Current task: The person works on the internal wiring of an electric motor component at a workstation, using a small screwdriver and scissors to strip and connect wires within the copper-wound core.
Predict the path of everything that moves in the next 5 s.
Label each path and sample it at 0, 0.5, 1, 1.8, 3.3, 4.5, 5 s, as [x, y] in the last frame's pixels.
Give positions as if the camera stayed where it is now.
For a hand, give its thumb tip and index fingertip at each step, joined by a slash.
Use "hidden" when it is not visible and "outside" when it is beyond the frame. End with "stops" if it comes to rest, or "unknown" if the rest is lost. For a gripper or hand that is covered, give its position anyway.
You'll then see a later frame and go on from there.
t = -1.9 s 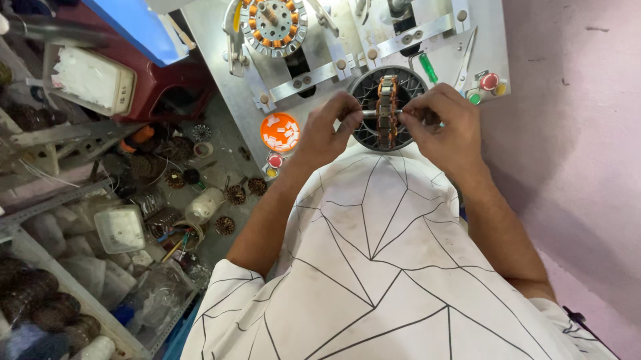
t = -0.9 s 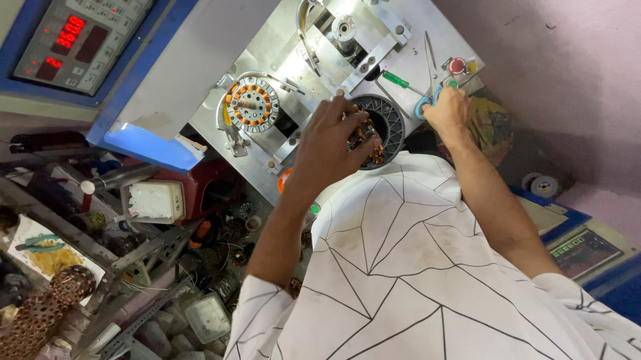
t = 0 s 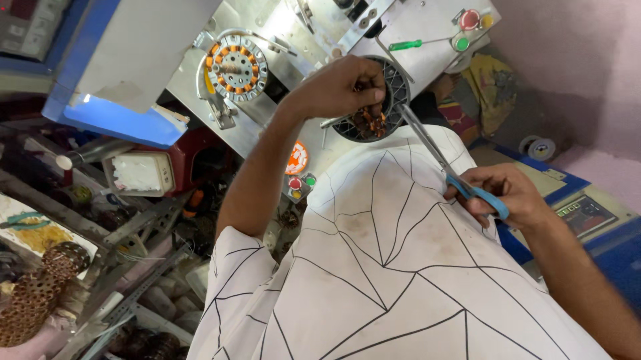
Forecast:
copper-wound stator with shaft: [369, 118] [375, 118] [373, 118] [374, 115] [354, 105] [391, 60] [394, 59]
blue-handled scissors: [448, 168] [435, 168] [433, 167] [426, 155] outside outside outside
left hand: [383, 98]/[377, 99] [387, 94]/[381, 93] [388, 88]/[383, 91] [388, 82]/[381, 79] unknown
right hand: [470, 204]/[451, 191] [457, 196]/[449, 194] [456, 198]/[446, 194] [448, 182]/[440, 181] [471, 38]/[496, 23] [352, 130]/[354, 80] [356, 132]/[361, 79]

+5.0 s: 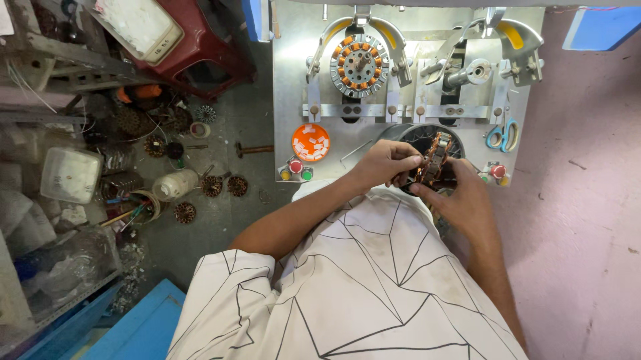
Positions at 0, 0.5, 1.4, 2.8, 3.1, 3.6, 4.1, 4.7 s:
green-handled screwdriver: [468, 165] [468, 165] [472, 156] [483, 182] [484, 197] [471, 175] [497, 162] [464, 180]
left hand: [419, 161]/[421, 166] [407, 170]/[412, 175] [406, 163]/[404, 155] [426, 150]/[444, 124] [430, 159]/[451, 143] [427, 167]/[446, 136] [429, 164]/[446, 124] [427, 163]/[434, 133]
right hand: [412, 189]/[438, 162] [423, 197]/[435, 170] [476, 160]/[485, 148] [461, 167]/[545, 177] [462, 177]/[537, 190] [454, 170]/[495, 173] [468, 153]/[522, 149] [452, 172]/[475, 173]

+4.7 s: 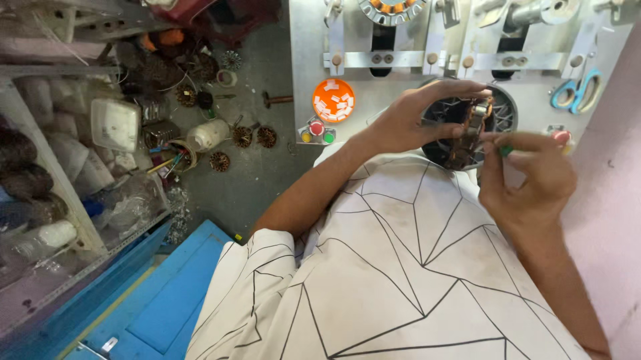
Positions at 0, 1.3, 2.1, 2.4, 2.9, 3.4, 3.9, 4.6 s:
copper-wound stator with shaft: [471, 132] [475, 118] [475, 118] [464, 118] [469, 123] [463, 124] [461, 126] [456, 129]
green-handled screwdriver: [503, 150] hidden [495, 168] [503, 162] [501, 163] [493, 148] [495, 145] [512, 135]
small white insulation piece: hidden [423, 160] [461, 160] [477, 134] [480, 129] [472, 127] [472, 129] hidden
left hand: [458, 130]/[471, 91] [411, 155]/[412, 146] [460, 152]/[467, 144] [456, 125]/[482, 87] [464, 130]/[488, 105] [461, 123]/[483, 107] [460, 124]/[480, 109] [448, 139]/[477, 107]
right hand: [489, 142]/[519, 148] [438, 165]/[438, 155] [474, 155]/[482, 149] [479, 142]/[494, 136] [477, 135]/[490, 133] [478, 134]/[481, 130] [474, 138]/[481, 126] [470, 138]/[479, 128]

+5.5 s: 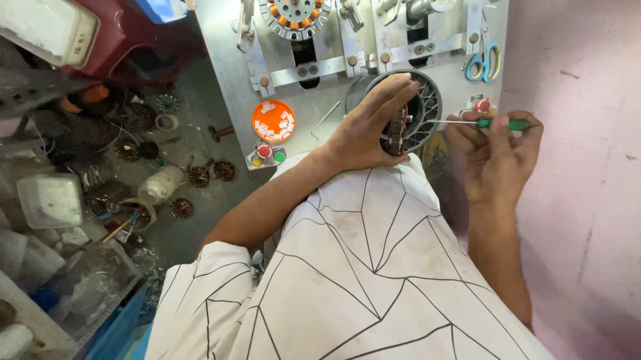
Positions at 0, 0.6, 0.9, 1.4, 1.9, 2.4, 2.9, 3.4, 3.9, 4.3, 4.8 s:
green-handled screwdriver: [483, 123] [469, 158] [471, 115] [456, 100] [474, 97] [457, 92] [465, 109] [452, 115] [449, 107] [451, 104] [461, 117]
left hand: [409, 159]/[418, 83] [394, 125]/[411, 94] [394, 119]/[406, 78] [393, 123]/[406, 98] [389, 124]/[398, 103] [390, 125]/[399, 105] [389, 125]/[399, 106] [390, 123]/[403, 111] [394, 119]/[401, 123] [393, 122]/[403, 124] [396, 122]/[407, 122]
right hand: [498, 116]/[511, 111] [443, 147]/[508, 157] [449, 114]/[523, 103] [437, 111]/[500, 67] [450, 108]/[531, 70] [432, 102]/[494, 49] [444, 113]/[502, 82] [436, 113]/[480, 86] [436, 108]/[472, 76] [438, 106]/[482, 67] [440, 118]/[517, 87]

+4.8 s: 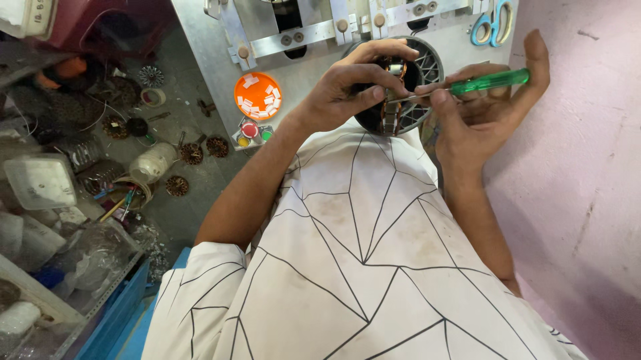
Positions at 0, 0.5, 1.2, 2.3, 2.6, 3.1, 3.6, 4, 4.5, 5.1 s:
copper-wound stator with shaft: [393, 99] [391, 97] [386, 101] [387, 96] [390, 99] [395, 105] [384, 109] [383, 107] [382, 94] [429, 86]
green-handled screwdriver: [465, 87] [457, 99] [455, 89] [410, 133] [527, 94] [477, 89] [446, 78] [429, 106] [476, 117] [459, 112]
left hand: [389, 96]/[402, 95] [384, 94]/[396, 87] [379, 98]/[393, 80] [378, 104]/[370, 87] [377, 99]/[383, 72] [383, 90]/[396, 77] [378, 121]/[401, 87] [375, 126]/[396, 91] [306, 90]/[302, 76] [283, 104]/[276, 101]
right hand: [441, 89]/[532, 49] [427, 95]/[532, 66] [425, 88]/[509, 57] [395, 120]/[440, 125] [489, 91]/[629, 86] [445, 89]/[538, 48] [416, 90]/[480, 15] [406, 110]/[443, 67] [486, 81]/[488, 59] [418, 116]/[433, 86]

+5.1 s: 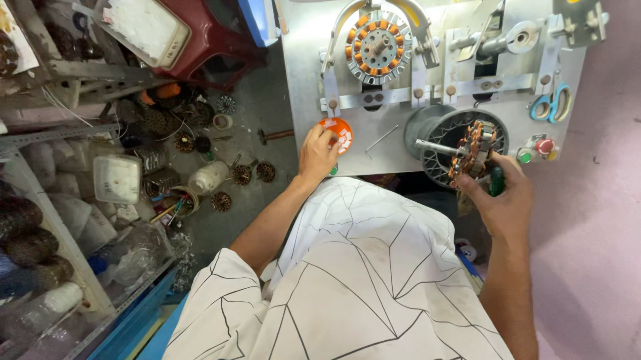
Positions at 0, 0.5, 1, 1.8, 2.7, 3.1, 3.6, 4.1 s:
copper-wound stator with shaft: [474, 154] [473, 194] [473, 194] [473, 194] [473, 194] [492, 174] [494, 158] [488, 150]
green-handled screwdriver: [496, 183] [493, 191] [457, 212] [430, 205] [455, 208] [492, 213] [492, 207] [492, 203]
small white insulation piece: hidden hidden hidden hidden [433, 197] [473, 185] [481, 175] [477, 173]
left hand: [339, 144]/[333, 140] [323, 142]/[319, 138] [330, 146]/[326, 141] [342, 147]/[346, 138] [430, 197]/[431, 187] [457, 174]/[474, 146] [466, 178]/[489, 151] [469, 170]/[489, 151]
right hand: [458, 179]/[475, 157] [460, 177]/[493, 156] [432, 197]/[442, 186] [406, 195]/[414, 178] [440, 195]/[447, 190] [475, 192]/[487, 189] [477, 182]/[491, 181] [477, 178]/[487, 174]

